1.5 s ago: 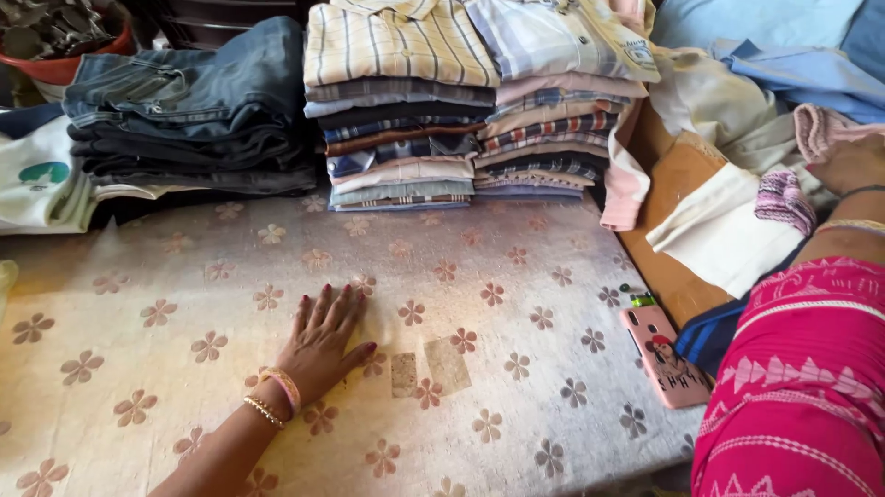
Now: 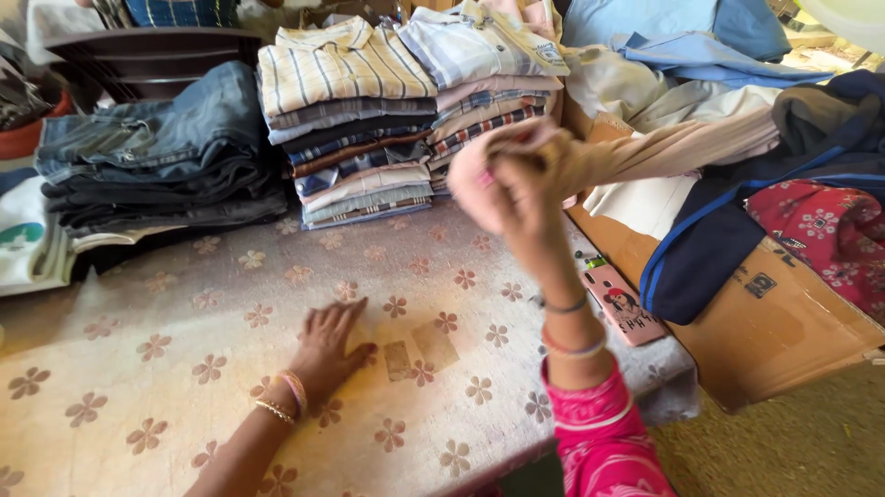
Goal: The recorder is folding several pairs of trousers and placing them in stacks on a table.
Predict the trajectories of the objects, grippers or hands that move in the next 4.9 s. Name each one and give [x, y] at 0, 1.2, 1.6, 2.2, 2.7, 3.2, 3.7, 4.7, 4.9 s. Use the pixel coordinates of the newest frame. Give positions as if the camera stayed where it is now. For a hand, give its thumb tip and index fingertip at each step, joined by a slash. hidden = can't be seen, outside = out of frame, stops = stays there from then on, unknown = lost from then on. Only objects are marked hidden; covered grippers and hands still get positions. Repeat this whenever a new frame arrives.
pink ribbed drawstring trousers: [608, 155] [340, 223] [373, 221] [295, 345] [269, 367] [352, 269] [387, 290] [372, 275] [358, 284]
right hand: [486, 180]/[487, 182] [533, 196]/[509, 151] [553, 175]/[547, 153] [445, 199]/[442, 193] [363, 314]/[348, 300] [544, 155]/[537, 158] [621, 150]/[614, 150] [395, 233]/[395, 237] [378, 213]/[382, 205]

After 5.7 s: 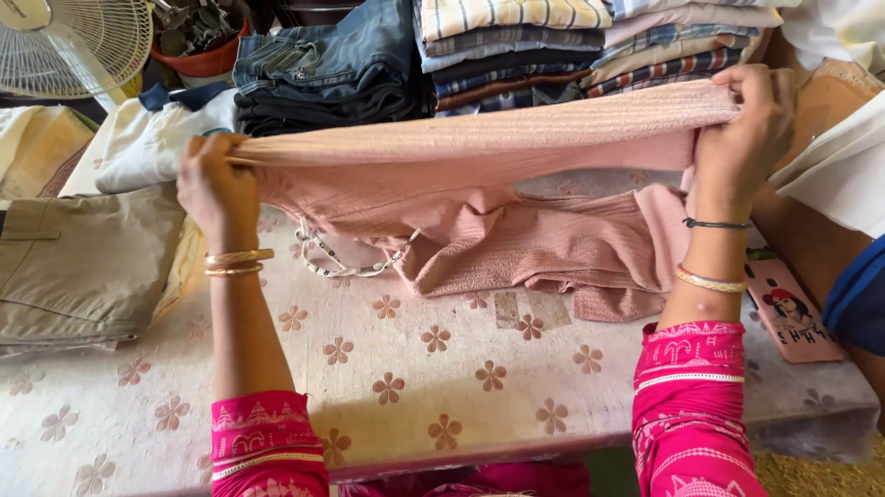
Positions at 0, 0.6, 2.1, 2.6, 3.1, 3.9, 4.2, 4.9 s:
pink ribbed drawstring trousers: [477, 186] [451, 234] [480, 271] [458, 312] [418, 274] [402, 271] [395, 272] [402, 273]
left hand: [236, 162]/[243, 143] [159, 149]/[167, 141] [430, 299]/[414, 301] [384, 261]/[384, 263] [197, 244]/[207, 235] [173, 250]/[176, 245] [165, 249]/[170, 246] [159, 252]/[164, 250]
right hand: [724, 100]/[727, 93] [834, 75]/[854, 71] [609, 173]/[612, 165] [461, 262]/[440, 244] [591, 165]/[580, 158] [530, 238]/[533, 218] [537, 222]/[527, 203] [590, 201]/[582, 199]

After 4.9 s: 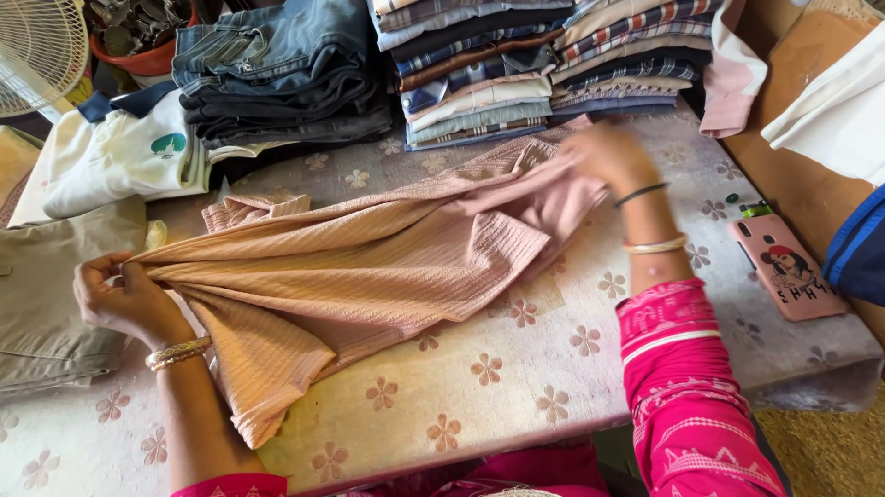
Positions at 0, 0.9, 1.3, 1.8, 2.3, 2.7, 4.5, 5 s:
pink ribbed drawstring trousers: [380, 265] [384, 250] [389, 242] [384, 244] [385, 252] [403, 264] [531, 313] [548, 127]
left hand: [124, 267]/[128, 264] [132, 276]/[128, 265] [133, 273]/[133, 262] [136, 278]/[135, 262] [143, 273]/[142, 262] [154, 265]/[156, 258] [375, 273]/[370, 270] [268, 74]/[273, 70]
right hand: [572, 166]/[564, 165] [529, 178]/[497, 163] [612, 99]/[612, 94] [612, 229]/[602, 235] [612, 234]/[619, 228] [692, 182]/[698, 174] unknown

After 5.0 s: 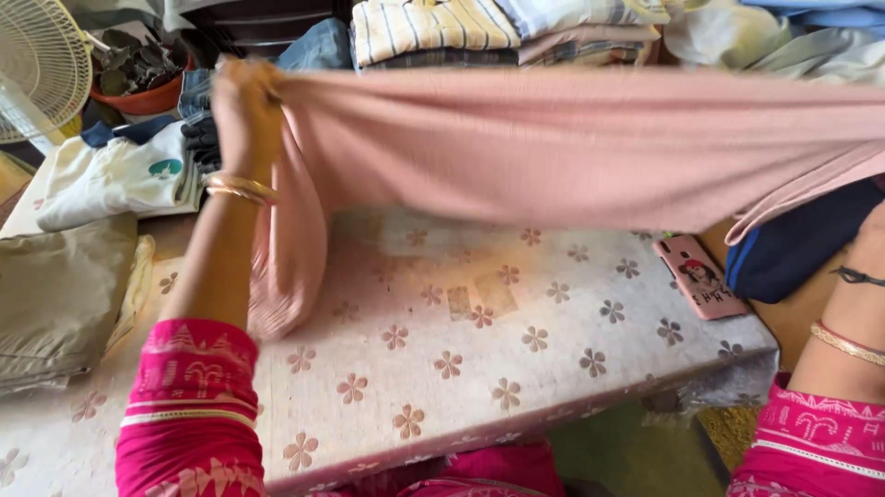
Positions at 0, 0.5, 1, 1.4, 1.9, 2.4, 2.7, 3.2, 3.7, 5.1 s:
pink ribbed drawstring trousers: [512, 149] [539, 326] [491, 283] [532, 324] [499, 330] [535, 336] [535, 334] [542, 333] [540, 335] [383, 164]
left hand: [274, 93]/[279, 90] [395, 323]/[396, 311] [483, 346]/[475, 334] [445, 311]/[472, 284] [334, 275]/[336, 244] [425, 340]/[393, 315] [446, 335]/[419, 318] [465, 336]/[429, 315] [413, 318]/[399, 293] [198, 168]/[198, 149]

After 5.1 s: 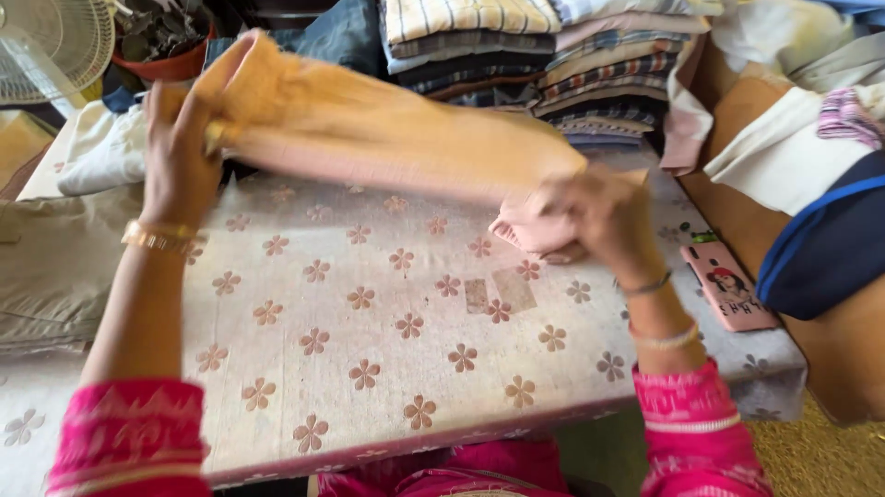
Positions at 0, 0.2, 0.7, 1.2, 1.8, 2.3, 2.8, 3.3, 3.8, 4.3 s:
pink ribbed drawstring trousers: [408, 145] [402, 253] [421, 263] [450, 277] [453, 268] [465, 284] [399, 307] [372, 297] [386, 308] [383, 311]
left hand: [216, 141]/[216, 121] [194, 265]/[212, 251] [121, 306]/[129, 294] [159, 324]/[180, 300] [396, 336]/[413, 318] [448, 354]/[447, 322] [389, 262]/[420, 261] [424, 318]/[428, 272] [408, 267]/[394, 253] [423, 276]/[412, 256]
right hand: [547, 187]/[546, 189] [500, 311]/[496, 283] [749, 195]/[733, 194] [788, 223]/[772, 217] [757, 189]/[753, 179] [701, 162]/[705, 152] [466, 287]/[462, 234] [546, 266]/[544, 237] [563, 227]/[553, 215] [548, 226]/[554, 220]

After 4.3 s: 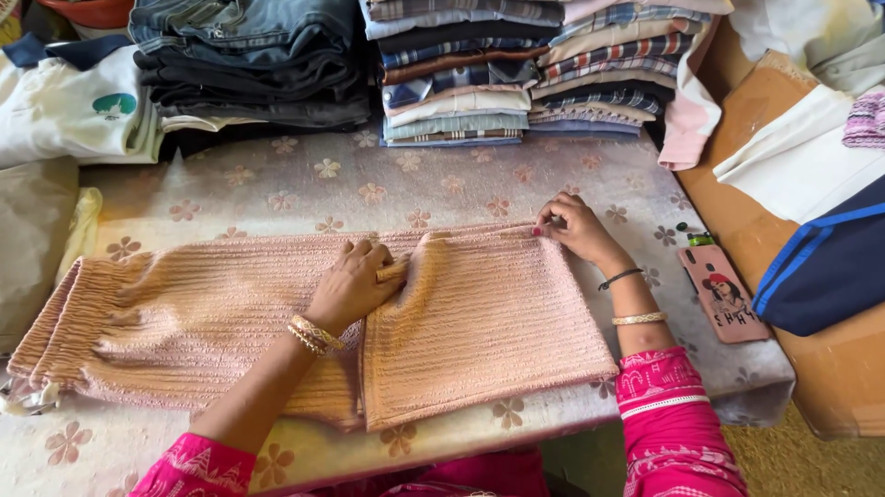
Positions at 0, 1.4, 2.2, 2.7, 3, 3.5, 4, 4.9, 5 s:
pink ribbed drawstring trousers: [353, 324] [338, 330] [334, 340] [345, 343] [352, 337] [349, 336] [333, 327] stops
left hand: [399, 286]/[386, 262] [438, 315]/[424, 257] [392, 288]/[363, 235] [398, 304]/[401, 256] [390, 294]/[402, 267] [389, 298]/[392, 246] [394, 303]/[402, 244] [398, 287]/[384, 236] [434, 307]/[413, 254]
right hand: [534, 232]/[540, 226] [535, 233]/[537, 204] [577, 375]/[578, 330] [593, 375]/[587, 356] [606, 370]/[608, 340] [615, 392]/[613, 370] [578, 325]/[588, 293] [564, 300]/[568, 268] [562, 293]/[566, 263]

